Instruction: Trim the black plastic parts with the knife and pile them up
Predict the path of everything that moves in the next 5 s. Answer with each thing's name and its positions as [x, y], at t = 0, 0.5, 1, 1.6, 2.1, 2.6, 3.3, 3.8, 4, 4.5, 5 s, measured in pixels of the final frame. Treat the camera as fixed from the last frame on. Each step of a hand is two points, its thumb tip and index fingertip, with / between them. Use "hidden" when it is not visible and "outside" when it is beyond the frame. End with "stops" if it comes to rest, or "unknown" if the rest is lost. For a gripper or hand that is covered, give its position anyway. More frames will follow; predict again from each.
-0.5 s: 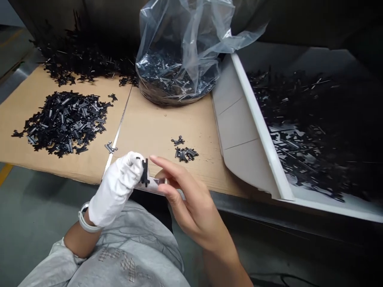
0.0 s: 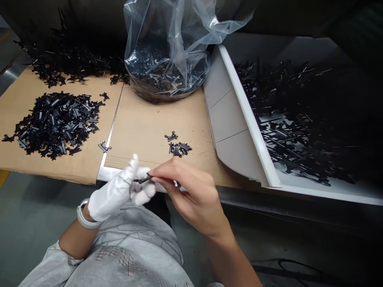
metal utility knife: [178, 183] [173, 185] [175, 188] [172, 191] [187, 187] [179, 181] [210, 170] [183, 188] [185, 189] [180, 186] [183, 190]
black plastic part: [105, 147] [105, 147] [105, 147] [105, 147] [105, 147] [105, 147] [105, 148] [152, 177] [158, 178] [158, 181] [158, 185]
black plastic part: [142, 179] [154, 186] [155, 197] [153, 202] [150, 195] [150, 185] [183, 149] hidden hidden hidden hidden
right hand: [157, 176]/[150, 179] [156, 196]/[144, 164] [152, 200]/[144, 179] [158, 208]/[143, 184] [173, 191]/[160, 170] [151, 174]/[158, 184] [189, 151]/[187, 152] [155, 174]/[155, 175] [158, 176]/[158, 171] [156, 188]/[151, 156] [158, 192]/[147, 170]

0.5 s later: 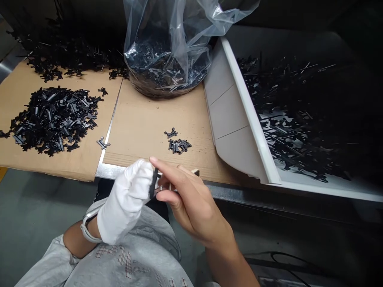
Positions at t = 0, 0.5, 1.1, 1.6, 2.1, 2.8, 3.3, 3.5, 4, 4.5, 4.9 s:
metal utility knife: [174, 182] [175, 185] [173, 188] [188, 184] [180, 177] [211, 167] [184, 184] [185, 185] [181, 183] [183, 186] [184, 186]
black plastic part: [103, 144] [103, 144] [103, 144] [103, 144] [103, 144] [103, 145] [151, 174] [158, 174] [158, 178] [158, 181] [158, 184]
black plastic part: [154, 183] [155, 193] [153, 198] [149, 192] [149, 181] [184, 146] hidden hidden hidden hidden hidden
left hand: [160, 162]/[159, 183] [156, 167]/[148, 192] [152, 170]/[151, 194] [155, 165]/[148, 197] [162, 178]/[154, 184] [110, 145]/[107, 147] [138, 164]/[143, 168] [148, 172]/[150, 176] unknown
right hand: [156, 192]/[144, 160] [152, 197]/[144, 175] [159, 205]/[143, 180] [174, 187]/[161, 166] [151, 170]/[158, 180] [190, 148]/[187, 149] [155, 170]/[155, 172] [158, 172]/[158, 168] [156, 185]/[152, 152] [158, 189]/[147, 166] [158, 190]/[146, 173]

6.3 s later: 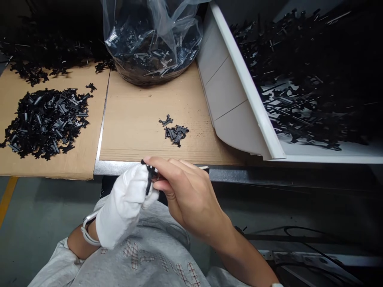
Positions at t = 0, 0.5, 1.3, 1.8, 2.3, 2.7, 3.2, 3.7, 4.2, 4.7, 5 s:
metal utility knife: [181, 175] [177, 167] [182, 171] [195, 161] [205, 154] [148, 175] [170, 174] [180, 175] [177, 177] [173, 178] [169, 180]
black plastic part: [150, 175] [148, 180] [149, 161] [162, 148] [174, 138] hidden hidden hidden hidden hidden hidden
black plastic part: hidden hidden hidden hidden [66, 146] [123, 160] [141, 165] [145, 173] [150, 180] [149, 181] [146, 179]
left hand: [148, 165]/[150, 191] [152, 168]/[139, 198] [158, 165]/[141, 181] [78, 153]/[72, 145] [71, 148]/[71, 152] [129, 155]/[129, 155] [139, 156]/[140, 182] unknown
right hand: [151, 177]/[142, 165] [156, 167]/[143, 167] [182, 142]/[159, 162] unknown

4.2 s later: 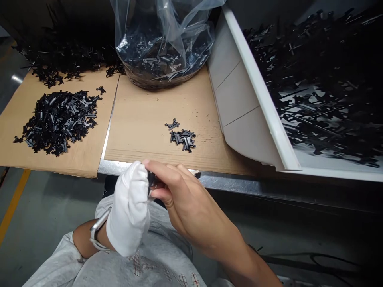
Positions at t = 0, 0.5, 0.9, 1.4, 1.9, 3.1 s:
metal utility knife: [177, 180] [173, 181] [168, 183] [168, 183] [184, 177] hidden
left hand: [141, 172]/[156, 179] [138, 171]/[151, 181] [137, 171]/[147, 183] [140, 169]/[151, 178] [166, 175]/[156, 175] [83, 136]/[78, 134]
right hand: [153, 187]/[139, 168] [149, 187]/[137, 167] [146, 185]/[132, 170] [146, 187]/[132, 170] [174, 177]/[158, 150] unknown

